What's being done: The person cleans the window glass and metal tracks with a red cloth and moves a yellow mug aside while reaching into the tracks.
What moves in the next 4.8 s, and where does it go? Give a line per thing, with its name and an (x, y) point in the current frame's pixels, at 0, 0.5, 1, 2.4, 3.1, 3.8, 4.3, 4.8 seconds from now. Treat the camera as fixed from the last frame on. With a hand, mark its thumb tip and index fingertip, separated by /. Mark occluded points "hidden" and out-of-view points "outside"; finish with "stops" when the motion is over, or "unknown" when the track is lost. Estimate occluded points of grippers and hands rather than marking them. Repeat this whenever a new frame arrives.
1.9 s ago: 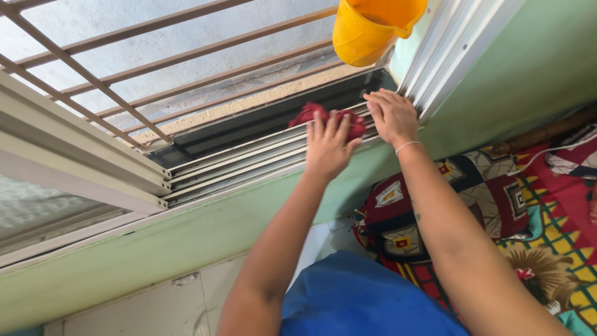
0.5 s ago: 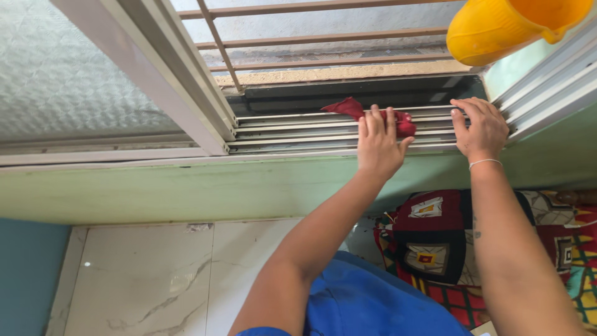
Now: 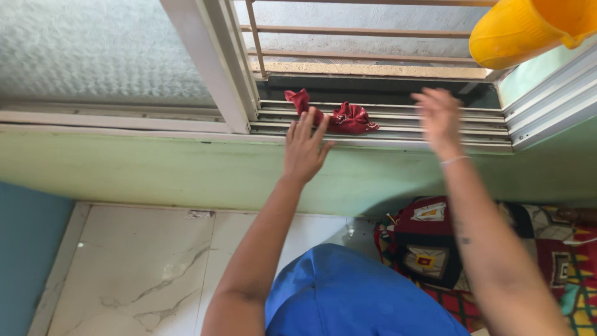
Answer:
red cloth: (331, 116) (329, 115) (305, 114) (448, 132) (327, 121) (348, 126) (486, 143) (477, 120)
left hand: (331, 140)/(324, 115) (276, 143)/(270, 134) (282, 144)/(274, 142) (278, 146)/(269, 140) (266, 140)/(256, 125) (267, 150)/(256, 131) (282, 137)/(267, 125) (325, 110)/(310, 110)
right hand: (418, 105)/(415, 96) (295, 128)/(287, 110) (278, 109)/(270, 91) (435, 141)/(432, 132) (280, 141)/(277, 138) (319, 145)/(322, 144) (513, 153)/(500, 154) (450, 132)/(463, 118)

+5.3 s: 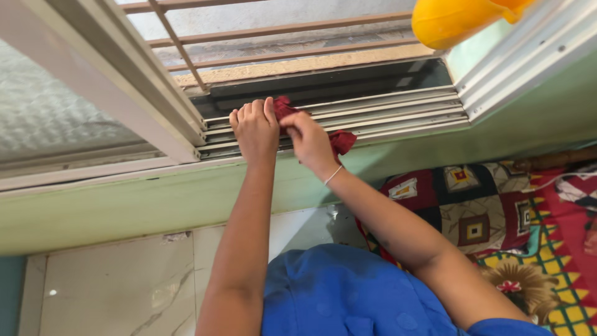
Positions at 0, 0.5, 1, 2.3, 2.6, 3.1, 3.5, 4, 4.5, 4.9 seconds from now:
red cloth: (308, 125) (322, 90) (226, 92) (320, 111) (297, 117) (403, 105) (362, 102) (295, 121) (383, 99) (345, 106)
left hand: (273, 100)/(265, 107) (277, 100)/(268, 107) (274, 99)/(248, 83) (267, 97)/(247, 91) (268, 101)/(255, 100) (281, 138)/(256, 113) (275, 160)/(252, 121) (275, 151)/(250, 122) (274, 149)/(248, 124) (228, 121)/(214, 108)
right hand: (290, 125)/(285, 122) (323, 114)/(322, 95) (249, 107)/(236, 103) (318, 123)/(304, 108) (302, 144)/(291, 130) (425, 119)/(420, 114) (358, 123)/(358, 110) (305, 135)/(303, 127) (418, 72)/(424, 71) (365, 103)/(367, 97)

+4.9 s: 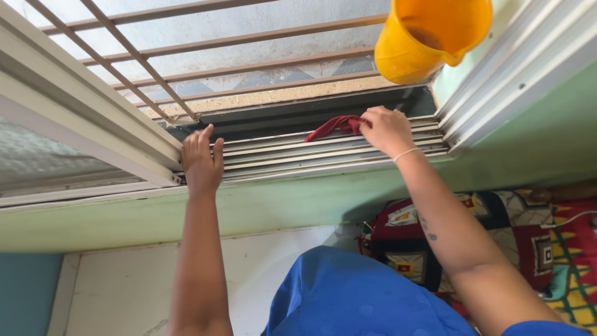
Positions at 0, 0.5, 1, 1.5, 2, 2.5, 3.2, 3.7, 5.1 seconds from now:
red cloth: (343, 126) (373, 97) (240, 107) (391, 94) (261, 124) (419, 108) (357, 136) (391, 133) (313, 145)
left hand: (222, 140)/(212, 128) (241, 139)/(228, 126) (237, 139)/(223, 126) (233, 136)/(225, 129) (233, 138)/(221, 129) (228, 131)/(215, 126) (275, 131)/(257, 120) (270, 129)/(261, 128) (266, 126)/(264, 131)
right hand: (363, 123)/(366, 118) (349, 107)/(354, 103) (251, 119)/(248, 115) (369, 108)/(389, 101) (260, 142)/(253, 127) (413, 126)/(413, 112) (363, 147)/(361, 136) (356, 139)/(365, 134) (282, 144)/(276, 143)

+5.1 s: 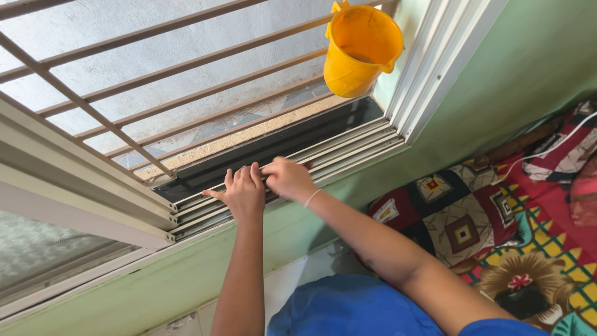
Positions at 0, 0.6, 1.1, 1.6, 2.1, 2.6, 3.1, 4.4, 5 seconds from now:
red cloth: (300, 169) (328, 134) (273, 99) (206, 80) (250, 88) (226, 104) (247, 108) (210, 144) (233, 139)
left hand: (252, 165)/(250, 170) (252, 168)/(249, 170) (186, 137)/(162, 117) (179, 119)/(166, 103) (174, 122)/(170, 101) (184, 134)/(156, 99) (191, 141)/(136, 104) (176, 118)/(154, 88) (192, 134)/(141, 95)
right hand: (272, 177)/(266, 178) (318, 154)/(314, 147) (279, 107)/(275, 81) (212, 96)/(192, 75) (245, 83)/(236, 72) (224, 126)/(210, 108) (246, 119)/(229, 103) (193, 150)/(178, 125) (241, 137)/(236, 124)

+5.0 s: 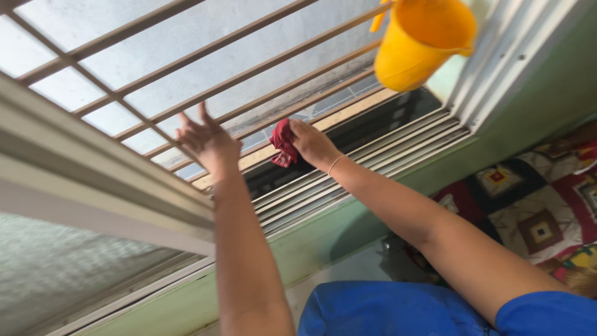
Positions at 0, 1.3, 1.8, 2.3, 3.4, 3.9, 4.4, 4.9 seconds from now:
red cloth: (285, 143) (357, 45) (289, 43) (205, 75) outside (190, 37) outside outside
left hand: (244, 141)/(196, 107) (265, 127)/(228, 110) (249, 132)/(241, 116) (255, 129)/(224, 108) (239, 86)/(187, 65) (212, 62)/(182, 37) (231, 91)/(178, 70) (173, 63)/(158, 64)
right hand: (292, 140)/(287, 128) (394, 6)/outside (230, 34)/(218, 26) (219, 56)/(189, 48) outside (98, 46)/(64, 21) outside outside

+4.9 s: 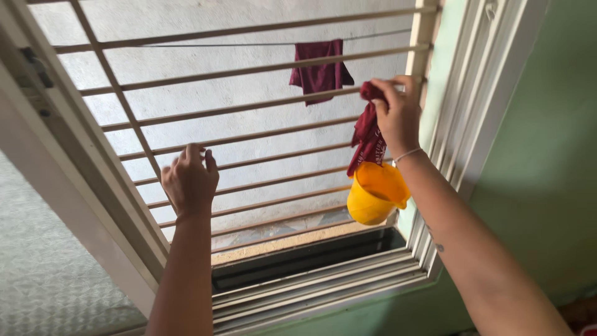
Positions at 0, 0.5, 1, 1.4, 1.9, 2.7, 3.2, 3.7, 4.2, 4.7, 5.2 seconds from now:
red cloth: (369, 131) (381, 114) (196, 113) (298, 95) (393, 114) (197, 112) (265, 115) (384, 90) (354, 141) (228, 139) (281, 145)
left hand: (212, 155)/(202, 156) (234, 151)/(204, 150) (201, 137)/(191, 121) (211, 137)/(196, 143) (215, 143)/(197, 148) (205, 140)/(196, 128) (215, 145)/(201, 145) (207, 161)/(175, 147) (234, 170)/(195, 144) (233, 164)/(216, 136) (239, 173)/(207, 138)
right hand: (378, 102)/(377, 85) (358, 79)/(365, 69) (136, 109)/(113, 93) (259, 98)/(249, 81) (413, 76)/(405, 58) (137, 79)/(110, 66) (237, 117)/(203, 99) (397, 111)/(386, 79) (330, 129)/(329, 110) (208, 152)/(188, 129) (293, 150)/(281, 130)

